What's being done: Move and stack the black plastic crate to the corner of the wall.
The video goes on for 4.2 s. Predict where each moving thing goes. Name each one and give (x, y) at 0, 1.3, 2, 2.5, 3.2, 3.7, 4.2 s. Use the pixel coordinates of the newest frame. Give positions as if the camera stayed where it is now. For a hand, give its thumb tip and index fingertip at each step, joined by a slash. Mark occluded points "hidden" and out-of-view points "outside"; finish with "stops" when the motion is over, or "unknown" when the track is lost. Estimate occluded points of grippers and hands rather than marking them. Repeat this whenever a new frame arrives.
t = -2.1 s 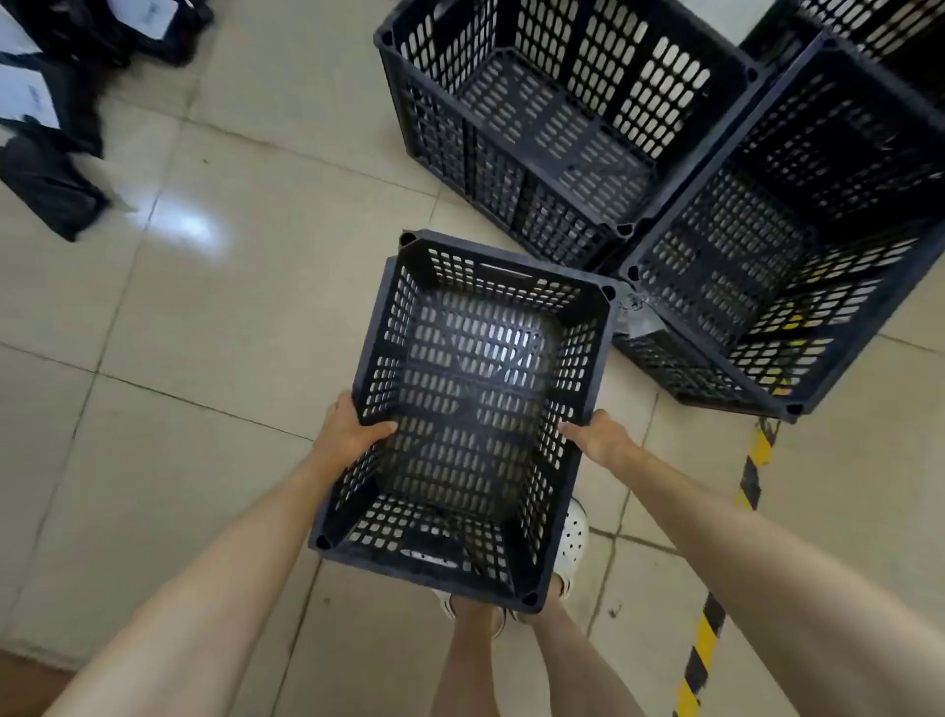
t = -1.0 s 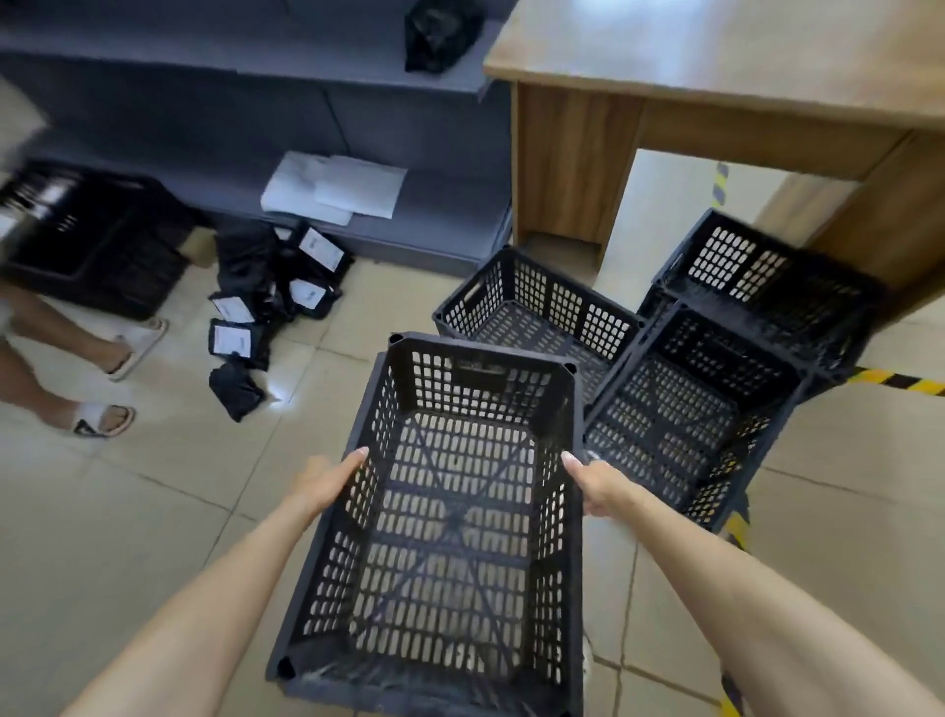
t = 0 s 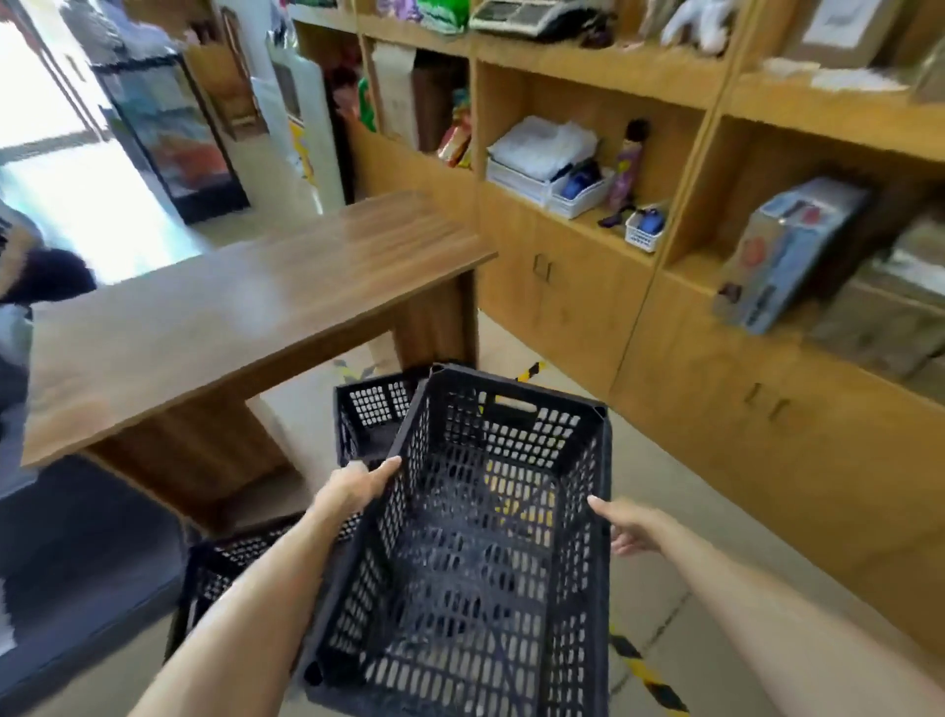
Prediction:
black perforated plastic crate: (475, 554) outside outside outside outside outside outside
left hand: (397, 458)/(364, 487) outside outside outside outside outside outside
right hand: (590, 493)/(606, 510) outside outside outside outside outside outside

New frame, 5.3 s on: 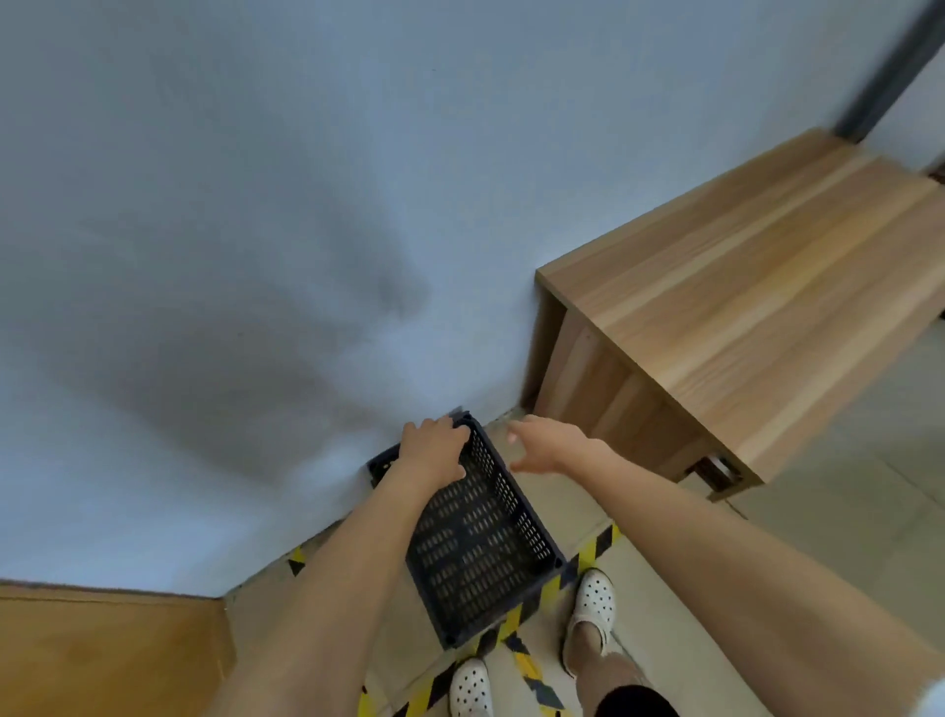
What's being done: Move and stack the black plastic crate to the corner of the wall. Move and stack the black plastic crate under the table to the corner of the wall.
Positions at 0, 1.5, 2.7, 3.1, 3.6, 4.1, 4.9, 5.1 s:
left hand: (461, 467)/(464, 435) outside unknown
right hand: (506, 467)/(505, 438) outside unknown

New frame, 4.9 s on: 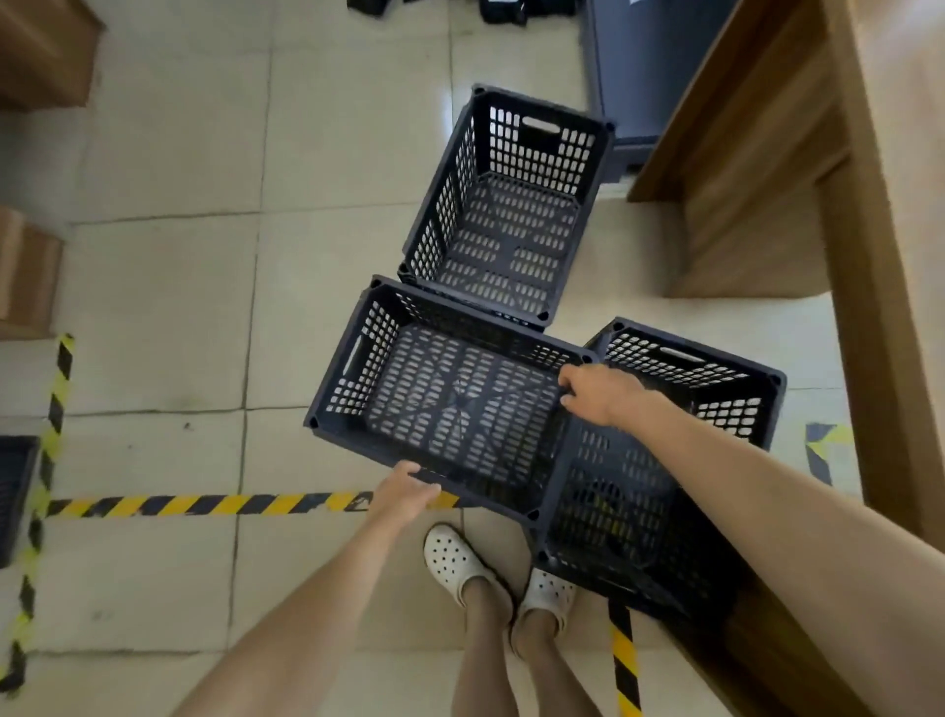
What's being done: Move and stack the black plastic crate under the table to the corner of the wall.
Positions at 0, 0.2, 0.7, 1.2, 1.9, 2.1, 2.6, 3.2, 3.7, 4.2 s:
black perforated plastic crate: (450, 402) (454, 400) (449, 406) (444, 421) (411, 427) (393, 438) (181, 511) outside outside outside
left hand: (437, 485)/(419, 468) (450, 476)/(420, 469) (435, 464)/(390, 469) (401, 454)/(374, 474) (225, 437)/(192, 468) (120, 470)/(108, 493) outside unknown
right hand: (564, 392)/(564, 380) (560, 388)/(560, 364) (525, 355)/(529, 327) (499, 352)/(517, 333) (465, 338)/(513, 343) (439, 328)/(483, 308) (36, 432)/(171, 370) outside outside outside

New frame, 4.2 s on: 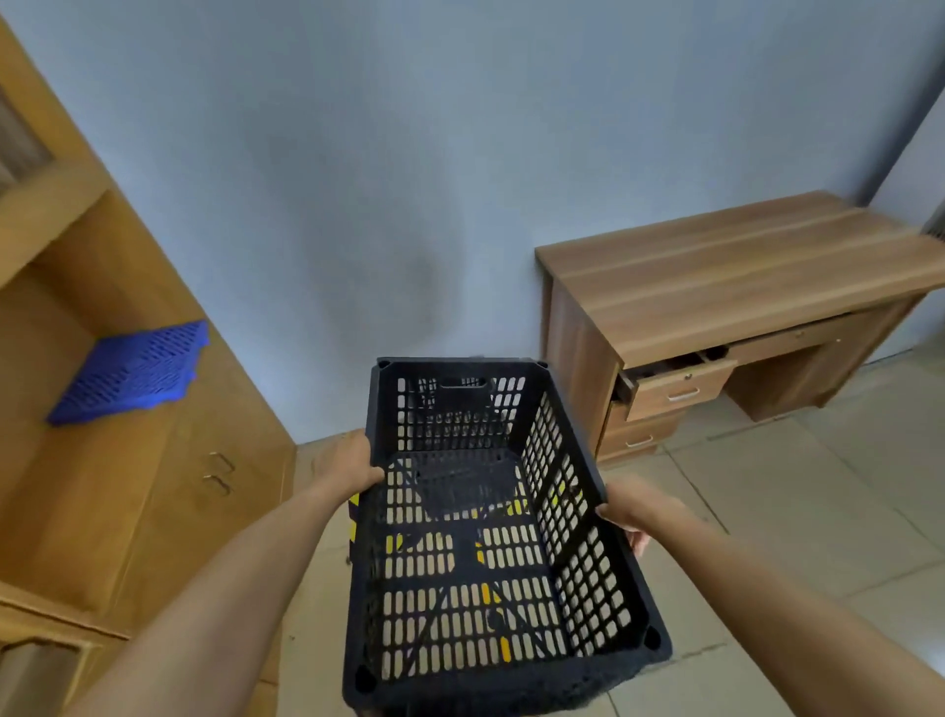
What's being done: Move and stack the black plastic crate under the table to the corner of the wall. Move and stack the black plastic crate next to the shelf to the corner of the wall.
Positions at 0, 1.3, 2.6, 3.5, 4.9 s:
black perforated plastic crate: (484, 540) (456, 353) (454, 358) (446, 363) hidden
left hand: (378, 467)/(363, 455) (398, 353)/(383, 342) (397, 366)/(389, 357) (393, 367)/(388, 360) (679, 422)/(707, 432)
right hand: (599, 511)/(611, 516) (527, 350)/(527, 347) (501, 365)/(509, 366) (497, 366)/(504, 365) (769, 524)/(783, 533)

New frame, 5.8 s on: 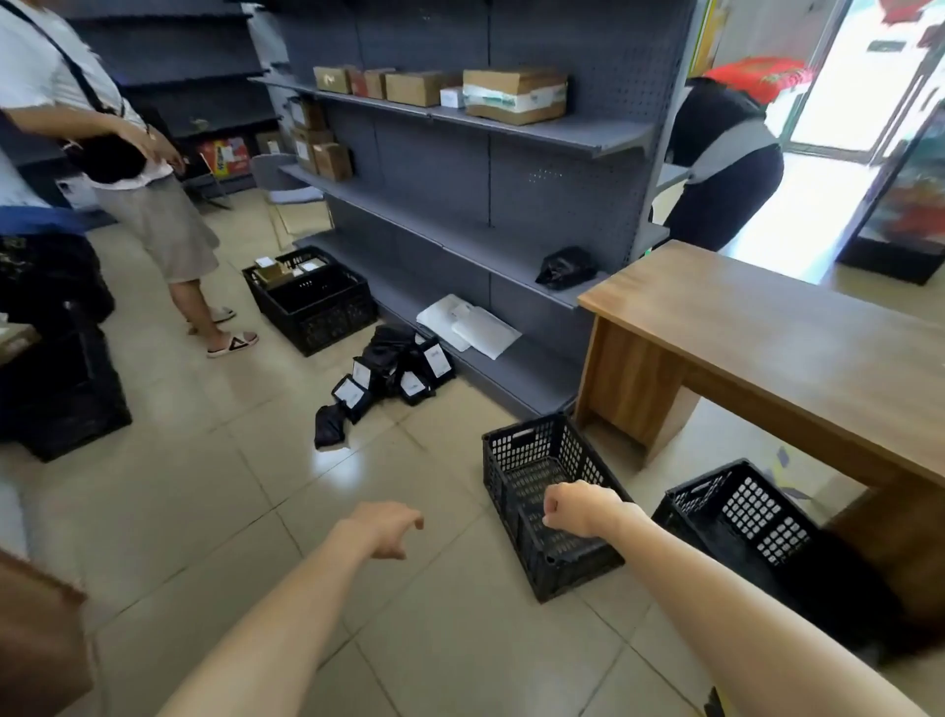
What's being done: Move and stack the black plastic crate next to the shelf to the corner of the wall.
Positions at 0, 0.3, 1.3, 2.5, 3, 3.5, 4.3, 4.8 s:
black perforated plastic crate: (549, 495) (549, 495) (549, 495) (549, 495) (552, 491) (553, 500) (537, 501) (475, 510)
left hand: (409, 550)/(421, 519) (475, 499)/(487, 477) (538, 401)/(541, 397) (544, 431)/(533, 441) (535, 489)/(520, 481) (532, 484)/(500, 479) (493, 462)/(470, 457) (417, 499)/(411, 502)
right hand: (545, 519)/(551, 516) (604, 505)/(608, 505) (654, 397)/(654, 405) (625, 417)/(627, 424) (611, 465)/(610, 460) (594, 467)/(598, 460) (573, 428)/(579, 429) (518, 404)/(519, 404)

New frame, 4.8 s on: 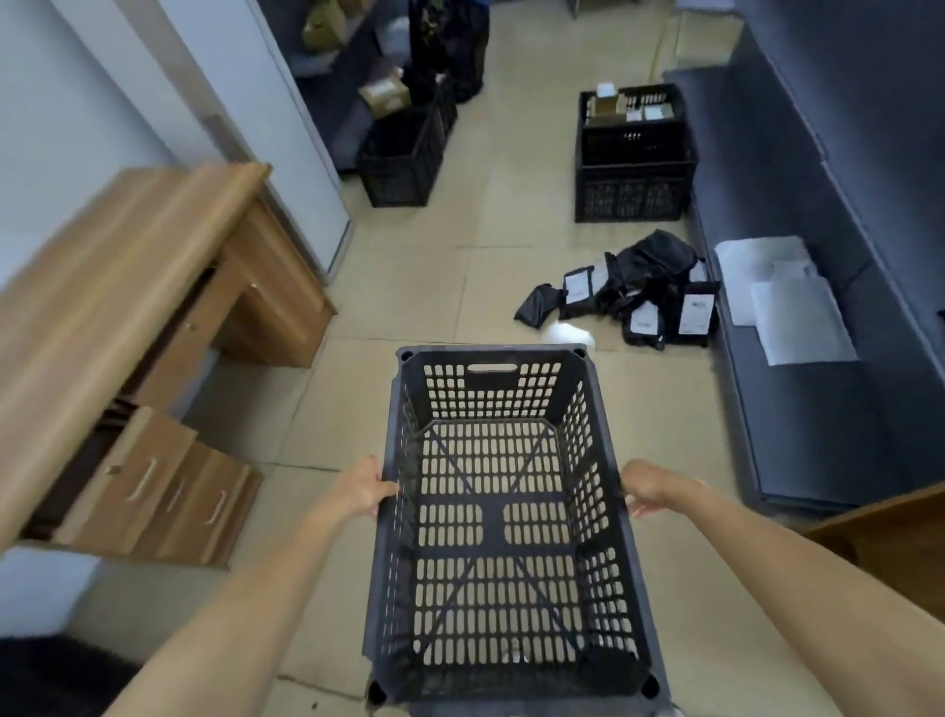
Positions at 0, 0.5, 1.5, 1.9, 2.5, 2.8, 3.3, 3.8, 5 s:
black perforated plastic crate: (502, 529) (399, 550) outside outside outside outside outside outside outside
left hand: (398, 487)/(389, 487) (245, 562)/(234, 574) outside outside outside outside outside outside outside
right hand: (624, 493)/(617, 498) (459, 451)/(469, 456) outside outside outside outside outside outside outside

